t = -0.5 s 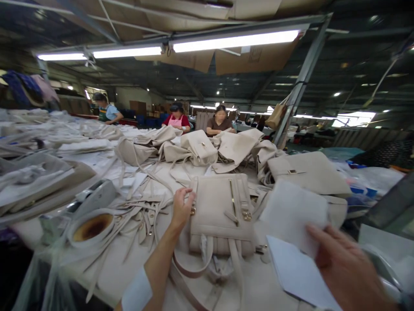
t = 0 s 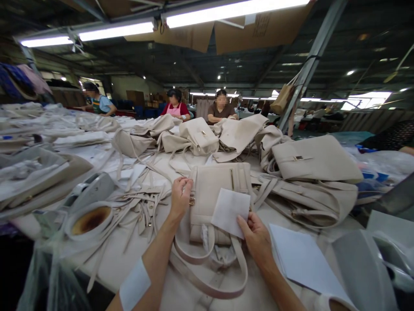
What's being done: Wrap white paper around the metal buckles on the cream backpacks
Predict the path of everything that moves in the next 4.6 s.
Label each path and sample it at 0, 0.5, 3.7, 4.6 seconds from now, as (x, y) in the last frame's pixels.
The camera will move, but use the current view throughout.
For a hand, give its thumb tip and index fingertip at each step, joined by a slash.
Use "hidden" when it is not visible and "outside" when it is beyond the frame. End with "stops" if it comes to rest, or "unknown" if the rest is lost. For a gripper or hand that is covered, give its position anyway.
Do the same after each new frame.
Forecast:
cream backpack with gold buckles and zipper: (219, 197) (229, 198) stops
white wrapping paper sheet: (231, 213) (237, 215) (236, 219) (244, 227)
crumpled white tissue: hidden hidden outside (218, 306)
left hand: (189, 181)/(193, 182) (177, 190)/(184, 187) outside (226, 303)/outside
right hand: (238, 216)/(238, 216) (241, 219)/(241, 219) (244, 226)/(243, 225) (240, 242)/(235, 224)

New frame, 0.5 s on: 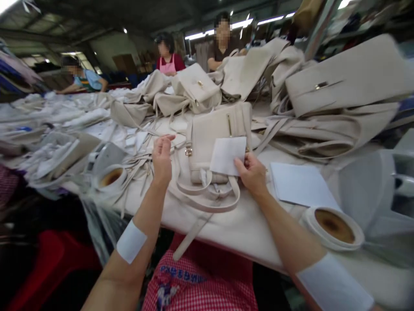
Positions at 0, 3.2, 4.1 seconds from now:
white wrapping paper sheet: (228, 155) (228, 160) (233, 163)
crumpled white tissue: hidden (204, 278) (204, 216)
left hand: (164, 141)/(173, 139) (211, 278)/(215, 273) (206, 212)/(209, 222)
right hand: (235, 160)/(236, 161) (237, 165)/(237, 166) (228, 175)/(224, 162)

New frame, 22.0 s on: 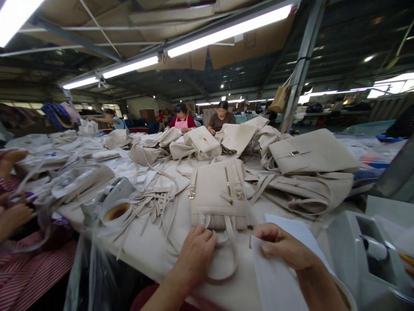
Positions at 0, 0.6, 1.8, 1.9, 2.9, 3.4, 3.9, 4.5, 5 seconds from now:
cream backpack with gold buckles and zipper: (218, 193) (218, 193) (215, 192) (210, 189) (210, 178) (209, 189) (211, 188) (211, 182) (212, 185)
white wrapping paper sheet: (277, 278) (279, 282) (197, 205) (192, 200) (185, 173) (181, 180) (181, 181) (183, 178) (185, 174)
left hand: (214, 248)/(217, 249) (207, 246)/(216, 243) (194, 186)/(190, 187) (188, 173)/(190, 181) (187, 177)/(190, 183) (188, 179)/(188, 180) (191, 181)/(190, 182) (190, 183)/(190, 186) (190, 182)/(189, 186)
right hand: (260, 248)/(252, 248) (256, 256)/(245, 249) unknown

